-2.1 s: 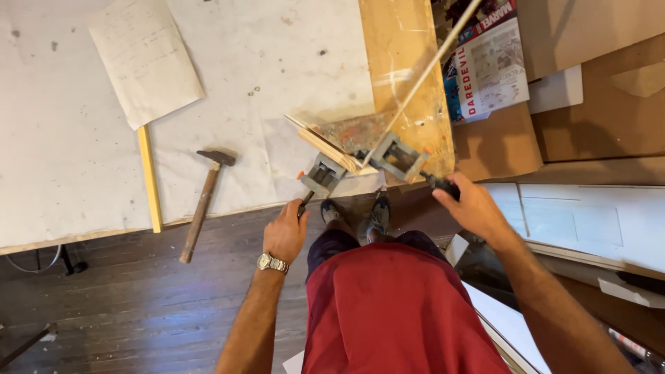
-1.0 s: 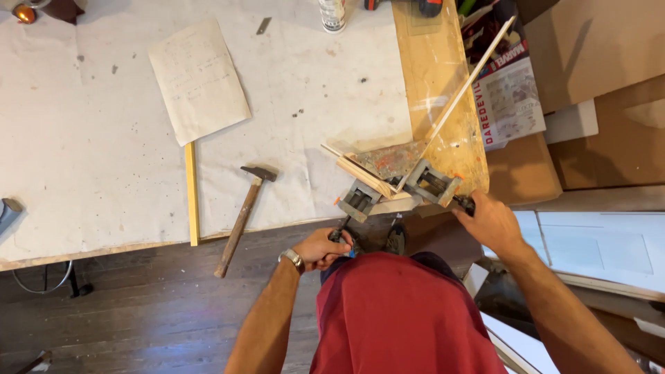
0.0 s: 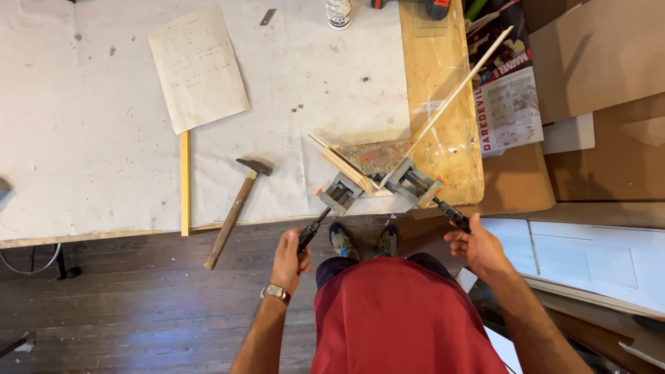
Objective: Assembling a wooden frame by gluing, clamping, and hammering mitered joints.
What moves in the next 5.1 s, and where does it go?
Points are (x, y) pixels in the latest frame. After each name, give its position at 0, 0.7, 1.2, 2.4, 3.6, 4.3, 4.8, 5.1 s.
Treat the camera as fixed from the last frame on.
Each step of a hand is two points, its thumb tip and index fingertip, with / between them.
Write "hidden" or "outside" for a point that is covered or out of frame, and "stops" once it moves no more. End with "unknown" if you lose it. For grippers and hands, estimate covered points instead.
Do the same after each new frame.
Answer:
L-shaped gold wooden frame section: (418, 141) (418, 141) (418, 141) (418, 141) (546, 31) (386, 194) (388, 232) (299, 292)
gray corner clamp with black handles: (378, 182) (376, 182) (376, 182) (372, 167) stops
paint-stained trapezoid wood piece: (376, 157) (376, 157) (376, 157) (366, 161) (361, 119) stops
left hand: (294, 232)/(304, 234) (288, 231)/(308, 248) (293, 230)/(308, 251) (359, 199)/(352, 173) (364, 152)/(333, 126) (321, 253)/(326, 246) (326, 273)/(326, 259) (332, 302)/(332, 318)
right hand: (474, 217)/(456, 221) (474, 213)/(463, 224) (459, 224)/(468, 213) (379, 177)/(372, 144) (484, 34)/(482, 19) (398, 179)/(382, 171) (424, 227)/(409, 179) (417, 293)/(414, 229)

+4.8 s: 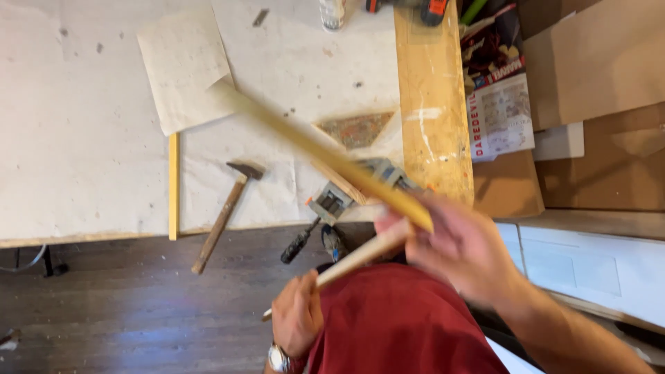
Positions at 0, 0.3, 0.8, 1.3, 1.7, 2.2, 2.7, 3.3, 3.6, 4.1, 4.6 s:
L-shaped gold wooden frame section: (379, 245) (288, 302) (357, 241) (360, 214) (353, 220) (352, 225) (336, 246) (63, 204) (120, 251) (214, 202) (91, 137)
short wooden molding block: (341, 183) (341, 183) (341, 183) (341, 183) (341, 183) (341, 183) (341, 183) (341, 183) (341, 183) (331, 177) (447, 107)
left hand: (315, 287)/(316, 273) (322, 315)/(321, 331) (308, 295)/(307, 277) (306, 295)/(311, 277) (320, 287)/(313, 274) (318, 292)/(312, 267) (312, 283)/(303, 268) (216, 259)/(196, 254) (203, 284)/(204, 284) (231, 246)/(221, 238) (166, 188)/(163, 188)
right hand: (413, 254)/(400, 202) (404, 319)/(403, 254) (366, 231)/(364, 212) (387, 176)/(366, 179) (374, 202)/(347, 215) (395, 224)/(370, 177) (427, 203)/(427, 176) (388, 224)/(378, 227) (404, 216)/(416, 252) (344, 194)/(345, 175) (452, 132)/(456, 130)

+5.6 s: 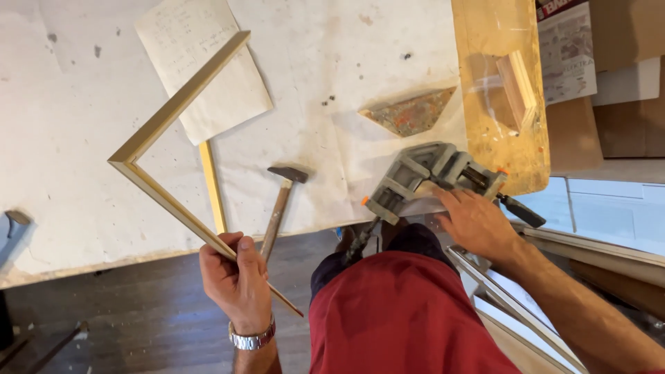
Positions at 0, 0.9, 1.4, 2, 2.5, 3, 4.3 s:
L-shaped gold wooden frame section: (171, 205) (141, 202) (216, 208) (248, 207) (206, 300) (221, 255) (250, 340)
left hand: (242, 242)/(241, 243) (173, 201)/(168, 205) (234, 216)/(230, 219) (280, 248)/(272, 272) (322, 265)/(333, 237) (331, 241)/(346, 218) (313, 286)/(324, 261)
right hand: (438, 221)/(438, 203) (365, 235)/(364, 242) (452, 236)/(394, 246) (411, 252)/(403, 237) (431, 214)/(437, 205) (443, 193)/(443, 194) unknown

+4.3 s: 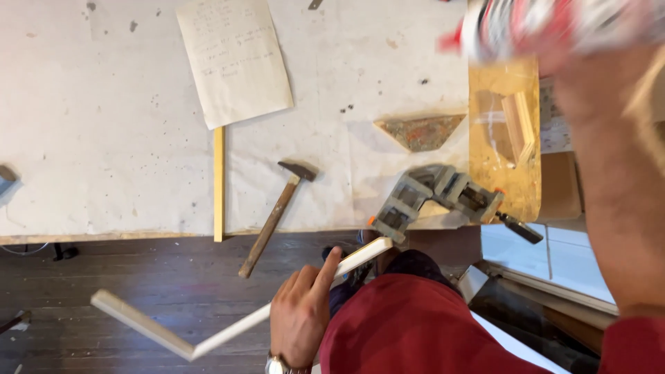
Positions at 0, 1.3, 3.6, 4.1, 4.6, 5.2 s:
L-shaped gold wooden frame section: (249, 321) (216, 351) (232, 352) (231, 350) (231, 345) (156, 360)
white glue bottle with red nozzle: hidden outside hidden hidden outside (621, 337)
left hand: (318, 277)/(335, 251) (299, 327)/(329, 338) (306, 354)/(342, 336) (304, 348)/(338, 334) (307, 333)/(338, 330) outside

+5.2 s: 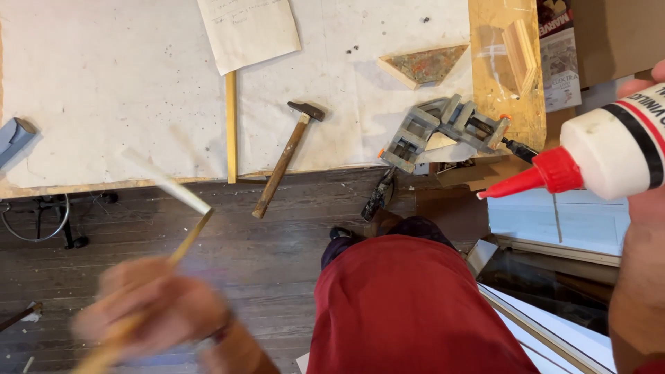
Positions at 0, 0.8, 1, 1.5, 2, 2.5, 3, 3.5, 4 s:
L-shaped gold wooden frame section: (179, 253) (268, 246) (269, 245) (270, 244) (265, 243) (262, 241) stops
white glue bottle with red nozzle: (629, 140) (574, 111) (569, 111) (562, 109) (548, 109) (539, 118) (530, 122) (535, 102) (536, 120)
left hand: (156, 312)/(163, 293) (26, 351)/(89, 353) (30, 349)/(95, 349) (35, 345)/(104, 348) (34, 340)/(102, 345) (31, 337)/(98, 343) (26, 339)/(96, 344) (26, 340)/(95, 346) (23, 339)/(91, 345)
right hand: outside/(632, 79) (574, 129)/(614, 59) (550, 132)/(603, 71) (535, 133)/(574, 77) (515, 135)/(547, 80) (511, 147)/(529, 104) (503, 152)/(529, 98) (499, 134)/(555, 66) (509, 148)/(541, 89)

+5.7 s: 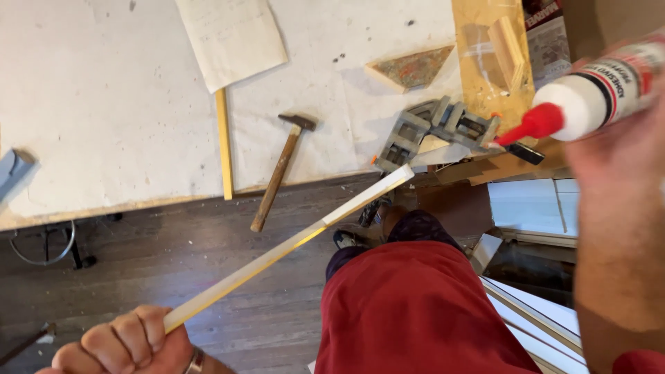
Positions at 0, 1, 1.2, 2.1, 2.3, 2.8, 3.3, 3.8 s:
L-shaped gold wooden frame section: (265, 261) (313, 182) (317, 165) (300, 260) (297, 269) (109, 276) (118, 285) (129, 276)
white glue bottle with red nozzle: (618, 85) outside outside hidden hidden hidden hidden hidden
left hand: (47, 373)/outside (218, 209)/(215, 243) (128, 190)/(179, 231) (182, 249)/(197, 273) (173, 261)/(190, 285) outside (226, 269)/(241, 256) (216, 258)/(230, 244)
right hand: outside/(647, 44) outside outside (380, 141)/(377, 143) (402, 119)/(374, 145) (408, 139)/(401, 163) (313, 248)/(294, 224) (340, 257)/(316, 229)

